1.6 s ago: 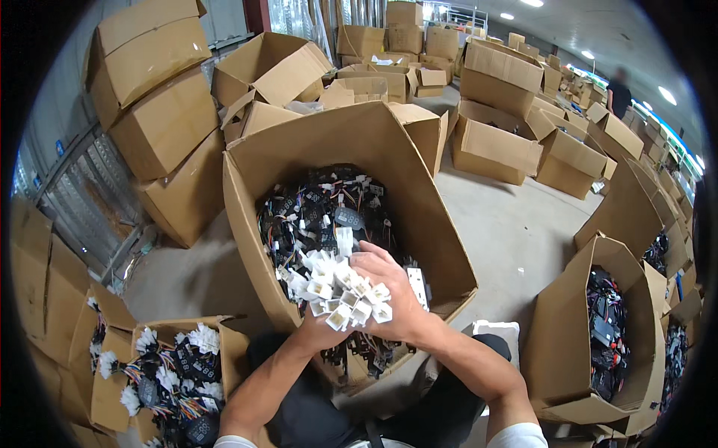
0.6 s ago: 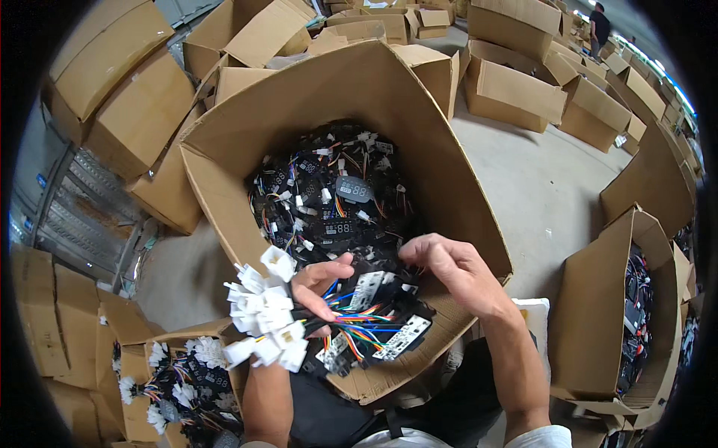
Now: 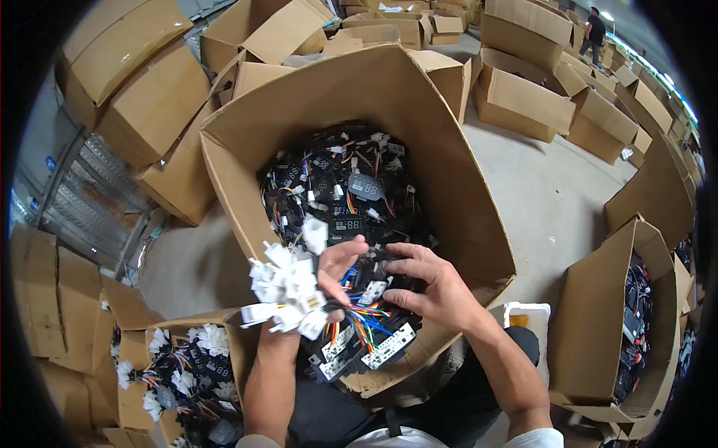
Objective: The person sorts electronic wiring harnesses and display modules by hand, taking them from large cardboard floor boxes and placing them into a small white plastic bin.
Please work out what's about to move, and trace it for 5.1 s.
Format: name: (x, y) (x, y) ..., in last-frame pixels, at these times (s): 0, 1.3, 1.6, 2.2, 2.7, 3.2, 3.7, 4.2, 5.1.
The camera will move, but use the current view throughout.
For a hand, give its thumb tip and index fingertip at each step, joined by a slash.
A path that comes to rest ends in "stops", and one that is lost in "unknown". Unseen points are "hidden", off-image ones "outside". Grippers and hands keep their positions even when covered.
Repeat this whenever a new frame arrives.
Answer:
bundle of display modules with colored wires and white connectors: (328, 305) (354, 302) (383, 311) (380, 303) (373, 295) (355, 285) (335, 278) (327, 272) (330, 261)
left hand: (349, 320)/(346, 303) (353, 301)/(371, 271) (395, 326)/(401, 290) (400, 303)/(402, 274) (391, 279)/(390, 262) (364, 258)/(360, 248) (308, 249)/(324, 242) (310, 241)/(318, 234) (335, 255)/(331, 241)
right hand: (392, 296)/(389, 269) (431, 288)/(422, 261) (427, 295)/(410, 244) (395, 279)/(398, 248) (429, 258)/(419, 230) (441, 281)/(438, 258) (410, 309)/(401, 273) (407, 279)/(399, 265) (430, 237)/(433, 242)

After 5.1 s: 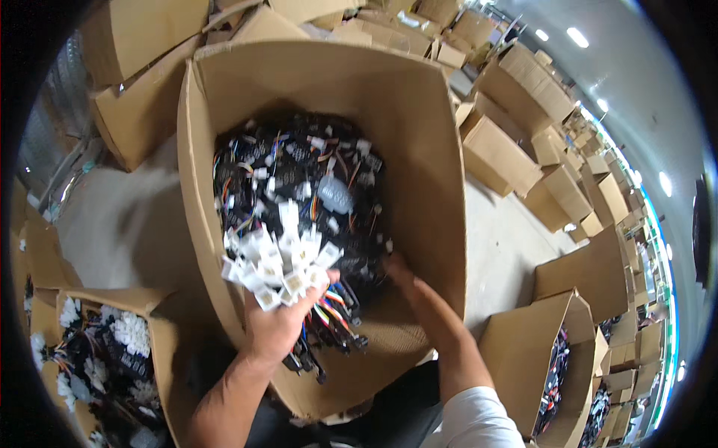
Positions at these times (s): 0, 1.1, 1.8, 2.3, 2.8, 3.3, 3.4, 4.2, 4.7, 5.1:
bundle of display modules with colored wires and white connectors: (294, 286) (321, 374) (307, 433) (260, 419) (253, 423) (292, 422) (300, 422) (330, 399) (326, 393) (340, 414)
single display module with wires and white connector: hidden (386, 379) (366, 442) (378, 444) (339, 418) (380, 406) (386, 383) (399, 399) hidden hidden
left hand: (302, 281)/(297, 262) (342, 358)/(329, 344) (316, 403)/(308, 391) (283, 416)/(284, 405) (276, 433)/(278, 417) (314, 423)/(318, 410) (330, 429)/(327, 418) (354, 384)/(343, 357) (357, 397)/(344, 361) (369, 413)/(360, 369)
right hand: (359, 258)/(360, 263) (364, 368)/(384, 335) (342, 428)/(330, 397) (361, 425)/(361, 389) (328, 413)/(325, 400) (380, 396)/(387, 384) (395, 377)/(398, 362) (366, 388)/(355, 351) (341, 394)/(358, 340) (321, 417)/(310, 382)

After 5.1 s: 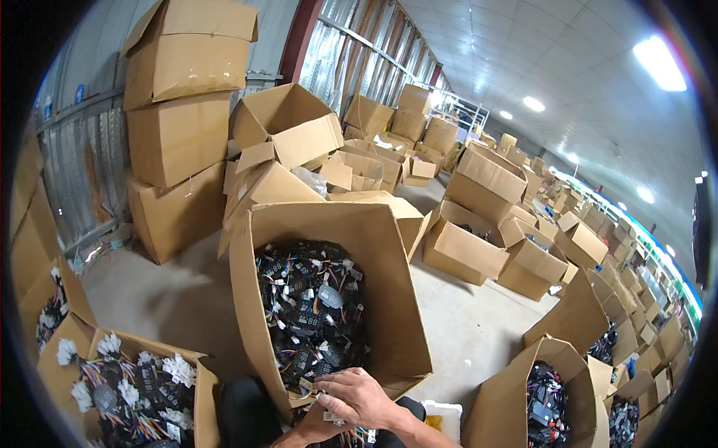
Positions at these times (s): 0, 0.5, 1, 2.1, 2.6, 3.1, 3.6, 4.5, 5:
bundle of display modules with colored wires and white connectors: (339, 417) (339, 418) (339, 409) (321, 416) (313, 390) (315, 411) (323, 414) (329, 423) (333, 412)
yellow rubber band: hidden hidden hidden hidden hidden hidden outside (365, 412) (366, 406)
left hand: (362, 425)/(355, 393) (359, 418)/(356, 389) (358, 416)/(353, 391) (332, 423)/(332, 403) (306, 373)/(309, 374) (312, 402)/(308, 402) (321, 404)/(318, 400) (332, 415)/(336, 411) (353, 411)/(351, 387)
right hand: (324, 404)/(319, 387) (328, 409)/(316, 386) (356, 404)/(358, 364) (319, 420)/(327, 387) (449, 415)/(449, 412) (412, 445)/(414, 445) (424, 445)/outside (362, 415)/(364, 411) (363, 406)/(366, 405)

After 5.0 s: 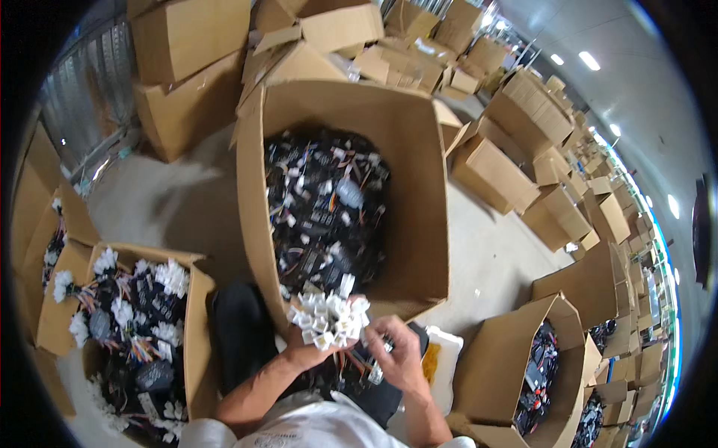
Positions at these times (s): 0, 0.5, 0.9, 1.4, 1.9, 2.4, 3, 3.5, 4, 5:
bundle of display modules with colored wires and white connectors: (334, 336) (334, 337) (341, 326) (361, 337) (341, 332) (342, 343) (355, 341) (336, 328) (352, 331) (350, 322)
yellow rubber band: (372, 334) (381, 325) (388, 324) (397, 326) (374, 333) (386, 333) (369, 337) (347, 341) (406, 338) (376, 343)
left hand: (356, 337)/(359, 307) (352, 337)/(349, 331) (364, 341)/(369, 327) (372, 334)/(375, 325) (353, 323)/(350, 314) (355, 352)/(364, 338) (360, 344)/(365, 319) (348, 323)/(349, 301) (352, 319)/(355, 309) (370, 341)/(376, 328)
right hand: (369, 334)/(373, 333) (406, 325)/(397, 329) (426, 379)/(394, 324) (420, 336)/(424, 335) (438, 337)/(402, 326) (439, 374)/(384, 329) (378, 352)/(376, 342) (343, 369)/(345, 363) (455, 324)/(448, 346) (393, 398)/(379, 338)

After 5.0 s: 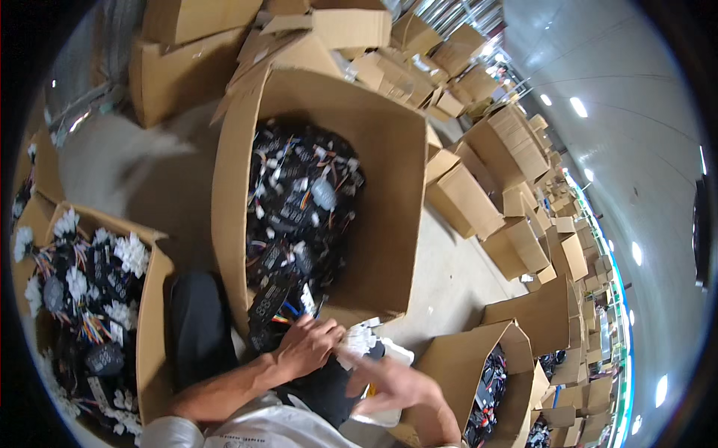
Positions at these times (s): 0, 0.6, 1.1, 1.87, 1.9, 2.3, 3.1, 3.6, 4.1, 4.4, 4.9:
bundle of display modules with colored wires and white connectors: (312, 325) (304, 318) (288, 319) (286, 342) (286, 344) (288, 339) (290, 348) (293, 348) (294, 351) (290, 351) (298, 363)
left hand: (330, 346)/(338, 334) (321, 316)/(318, 295) (287, 329)/(297, 310) (281, 343)/(284, 316) (282, 345)/(284, 315) (289, 337)/(287, 308) (294, 351)/(296, 326) (299, 353)/(303, 326) (301, 362)/(306, 328) (296, 365)/(308, 334) (295, 371)/(305, 347)
right hand: (355, 407)/(342, 345) (331, 354)/(332, 335) (306, 345)/(312, 327) (315, 352)/(329, 331) (311, 354)/(325, 332) (300, 355)/(315, 337) (319, 349)/(327, 342) (320, 354)/(329, 337) (317, 357)/(328, 337) (318, 372)/(327, 360) (328, 361)/(328, 348)

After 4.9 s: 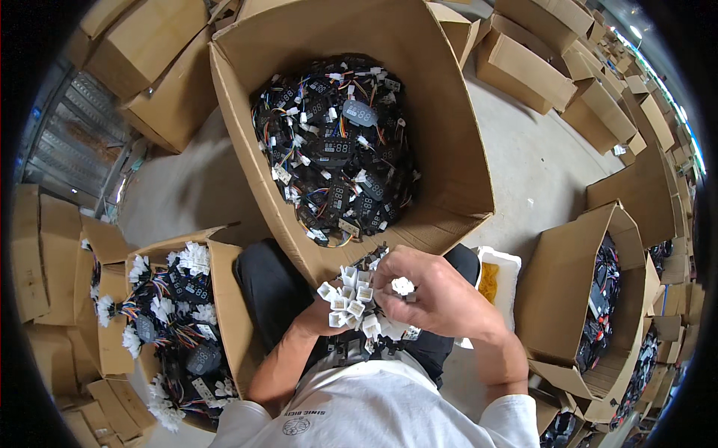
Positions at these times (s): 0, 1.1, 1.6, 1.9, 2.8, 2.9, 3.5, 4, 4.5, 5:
bundle of display modules with colored wires and white connectors: (361, 308) (363, 304) (357, 299) (362, 303) (368, 304) (369, 303) (351, 287) (303, 299) (267, 349) (98, 319)
left hand: (367, 316)/(376, 285) (378, 316)/(386, 278) (385, 312)/(387, 274) (386, 318)/(392, 278) (395, 322)/(400, 275) (396, 321)/(401, 274) (365, 302)/(360, 274) (308, 301)/(301, 293) (279, 348)/(255, 327) (79, 314)/(81, 314)
right hand: (384, 302)/(382, 286) (382, 322)/(383, 299) (389, 309)/(392, 294) (381, 309)/(379, 286) (377, 322)/(374, 292) (374, 319)/(370, 289) (412, 261)/(410, 235) (382, 269)/(391, 269) (390, 263)/(402, 272) (392, 265)/(402, 274)

